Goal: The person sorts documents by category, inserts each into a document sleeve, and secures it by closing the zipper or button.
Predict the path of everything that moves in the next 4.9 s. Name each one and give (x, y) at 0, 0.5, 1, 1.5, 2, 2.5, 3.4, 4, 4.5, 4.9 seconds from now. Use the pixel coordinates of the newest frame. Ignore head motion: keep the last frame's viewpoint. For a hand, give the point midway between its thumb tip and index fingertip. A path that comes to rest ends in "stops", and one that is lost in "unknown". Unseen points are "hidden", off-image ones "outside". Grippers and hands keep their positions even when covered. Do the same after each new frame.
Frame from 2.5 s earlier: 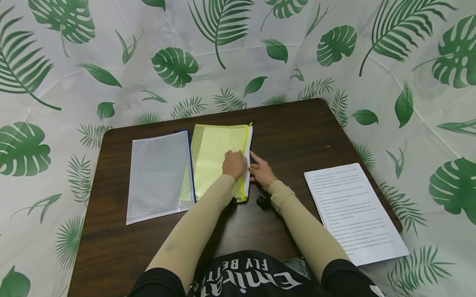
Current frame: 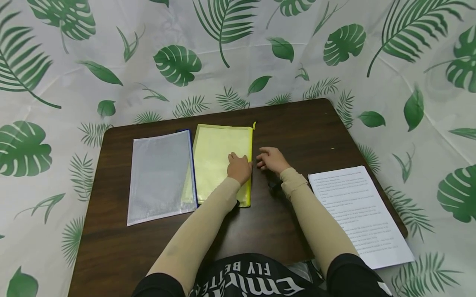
yellow zipper document sleeve: (220, 163) (220, 164) (220, 164) (230, 171) (229, 179) (229, 180) (225, 182) stops
left hand: (251, 159) (250, 162) (250, 162) (241, 130) (248, 135) (246, 135) stops
right hand: (262, 151) (256, 130) (255, 127) (251, 128) (251, 135) (250, 151) (249, 166) (250, 168) (250, 177) (250, 178)

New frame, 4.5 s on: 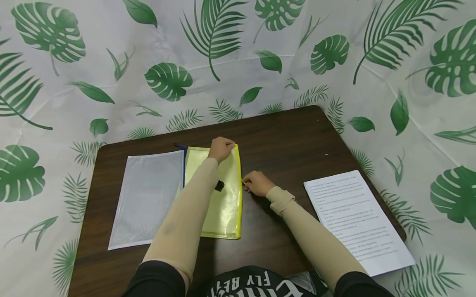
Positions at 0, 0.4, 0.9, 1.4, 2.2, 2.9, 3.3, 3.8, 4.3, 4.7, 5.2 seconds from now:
clear document sleeve with blue zipper: (149, 198) (149, 198) (149, 198) (149, 198) (149, 198) (149, 198) (149, 198) (149, 198) (149, 198) (149, 198) (139, 206)
left hand: (237, 144) (237, 144) (236, 143) (238, 143) (238, 143) (237, 142) (237, 142) (237, 144) (236, 144) (193, 147) (176, 176)
right hand: (246, 186) (246, 188) (245, 194) (250, 206) (255, 220) (258, 231) (257, 231) (258, 234) (233, 220) (232, 218) (236, 208)

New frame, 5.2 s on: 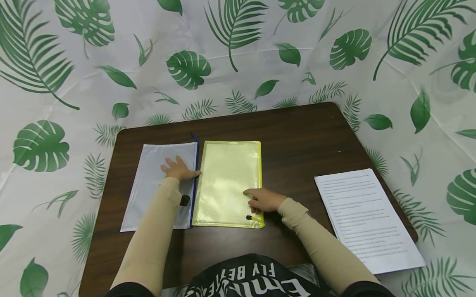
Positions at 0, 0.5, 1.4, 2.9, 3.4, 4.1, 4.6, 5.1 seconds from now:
yellow zipper document sleeve: (228, 183) (244, 191) (179, 193) stops
clear document sleeve with blue zipper: (160, 183) (163, 186) (156, 186) (147, 186) (151, 185) stops
stack of printed white pages: (366, 219) (366, 219) (358, 219) (341, 209) (319, 192) (288, 169) (283, 172) (276, 174)
right hand: (247, 198) (257, 195) (384, 202) (372, 198) unknown

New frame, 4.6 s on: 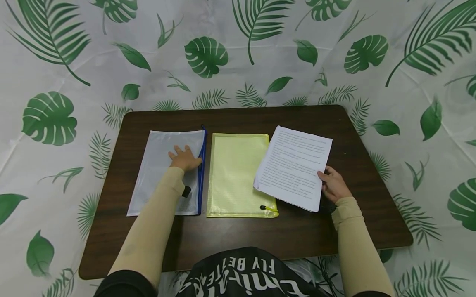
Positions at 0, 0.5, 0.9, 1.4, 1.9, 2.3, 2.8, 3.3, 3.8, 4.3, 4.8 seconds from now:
stack of printed white pages: (294, 168) (287, 170) (284, 170) (281, 169) (277, 168) (274, 168) (271, 169) (269, 169) (267, 170) (264, 170) (259, 168)
right hand: (319, 168) (312, 168) (309, 169) (307, 168) (303, 166) (300, 166) (297, 166) (295, 166) (293, 166) (290, 166) (285, 164)

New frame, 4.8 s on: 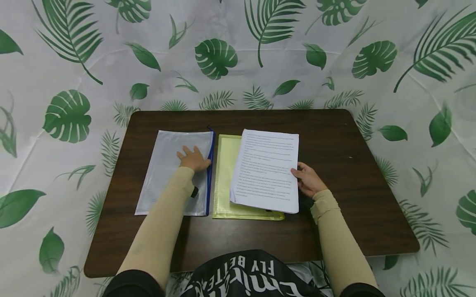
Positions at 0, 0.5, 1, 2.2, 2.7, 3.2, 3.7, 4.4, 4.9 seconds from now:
stack of printed white pages: (266, 170) (262, 169) (258, 168) (247, 170) (245, 169) (242, 172) (239, 174) (234, 172) (228, 174)
right hand: (292, 167) (288, 165) (284, 165) (274, 164) (271, 161) (267, 165) (264, 168) (257, 165) (251, 168)

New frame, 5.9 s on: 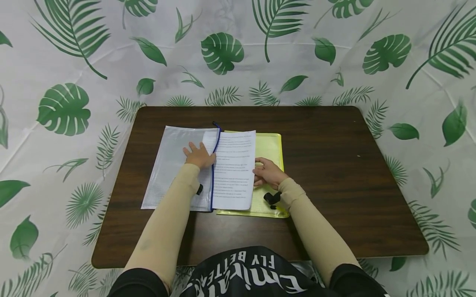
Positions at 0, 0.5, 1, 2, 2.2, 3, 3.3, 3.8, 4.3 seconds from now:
stack of printed white pages: (228, 169) (226, 169) (224, 169) (222, 168) (221, 168) (219, 168) stops
right hand: (253, 166) (250, 166) (247, 166) (246, 160) (246, 159) (242, 159) stops

